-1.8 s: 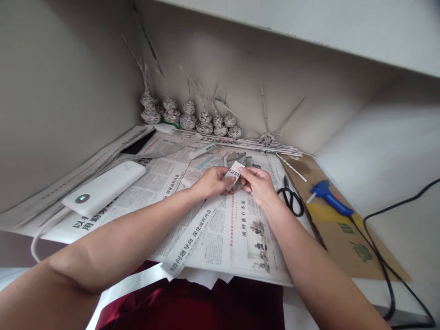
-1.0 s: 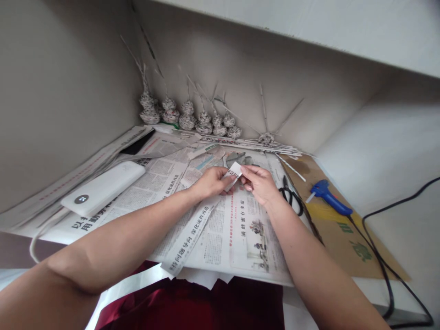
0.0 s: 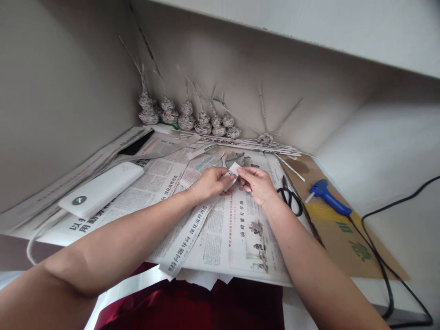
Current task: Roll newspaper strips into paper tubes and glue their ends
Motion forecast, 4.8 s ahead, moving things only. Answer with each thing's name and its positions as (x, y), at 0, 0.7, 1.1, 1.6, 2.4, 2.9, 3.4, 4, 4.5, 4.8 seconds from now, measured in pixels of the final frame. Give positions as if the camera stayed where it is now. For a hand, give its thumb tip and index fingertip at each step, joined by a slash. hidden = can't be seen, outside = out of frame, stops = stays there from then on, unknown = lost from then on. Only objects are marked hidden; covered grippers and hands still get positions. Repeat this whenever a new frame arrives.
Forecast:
right hand: (239, 169)/(238, 172) (239, 170)/(239, 171) (239, 169)/(239, 171) (241, 165)/(245, 175) (241, 170)/(244, 169) (238, 171)/(241, 175) (235, 177)/(237, 166) (241, 166)/(237, 166) stops

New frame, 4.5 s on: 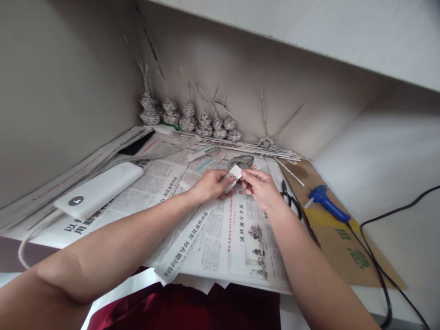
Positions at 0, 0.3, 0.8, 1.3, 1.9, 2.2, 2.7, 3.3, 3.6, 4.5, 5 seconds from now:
left hand: (237, 179)/(236, 186) (238, 182)/(236, 187) (237, 185)/(235, 188) (238, 182)/(234, 187) (236, 183)/(235, 186) (235, 186)/(235, 188) (239, 187)/(238, 185) (240, 181)/(237, 185) (239, 185)/(233, 191) (242, 187)/(239, 193) (243, 188)/(240, 192)

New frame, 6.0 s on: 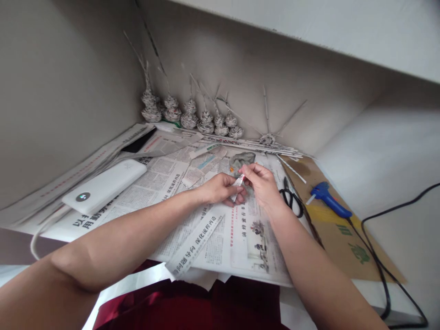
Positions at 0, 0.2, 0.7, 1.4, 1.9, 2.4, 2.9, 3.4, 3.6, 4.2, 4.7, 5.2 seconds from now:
newspaper strip: (210, 222) (210, 223) (211, 222) (211, 220) (213, 220) (210, 219) (211, 218) (213, 218) (215, 216) (217, 212) (220, 209) (222, 209)
right hand: (245, 165)/(244, 173) (247, 166)/(238, 164) (237, 173)/(241, 180) (241, 171)/(242, 178) (242, 170)/(245, 177) (241, 171)/(239, 176) (242, 172)/(244, 177) (242, 173)/(240, 176) (243, 171)/(244, 177) (245, 170)/(246, 174) (246, 169)/(243, 171) (249, 167)/(248, 170)

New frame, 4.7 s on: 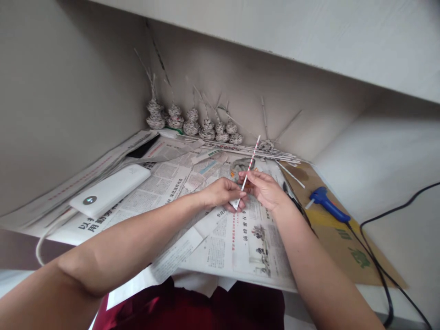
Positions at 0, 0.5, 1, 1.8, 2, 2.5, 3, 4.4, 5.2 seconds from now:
newspaper strip: (221, 213) (224, 213) (227, 208) (233, 208) stops

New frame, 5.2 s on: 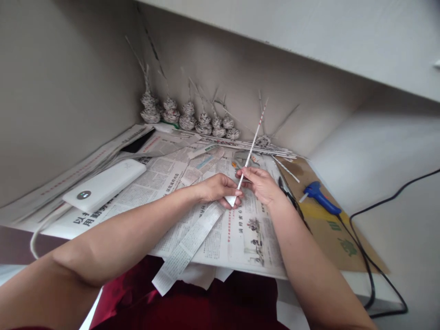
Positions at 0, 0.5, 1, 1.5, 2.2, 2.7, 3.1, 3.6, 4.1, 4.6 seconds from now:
newspaper strip: (232, 199) (234, 198) (236, 198) (237, 191) (241, 183) (244, 179) (245, 171) (249, 161) (244, 156) (246, 154)
right hand: (244, 170)/(242, 173) (244, 170)/(239, 172) (244, 170)/(242, 173) (245, 169)/(240, 172) (248, 168)/(244, 170) (247, 167)/(245, 170) (246, 169)/(242, 171) (255, 160)/(252, 167) (243, 167)/(247, 170) (242, 172)/(234, 173)

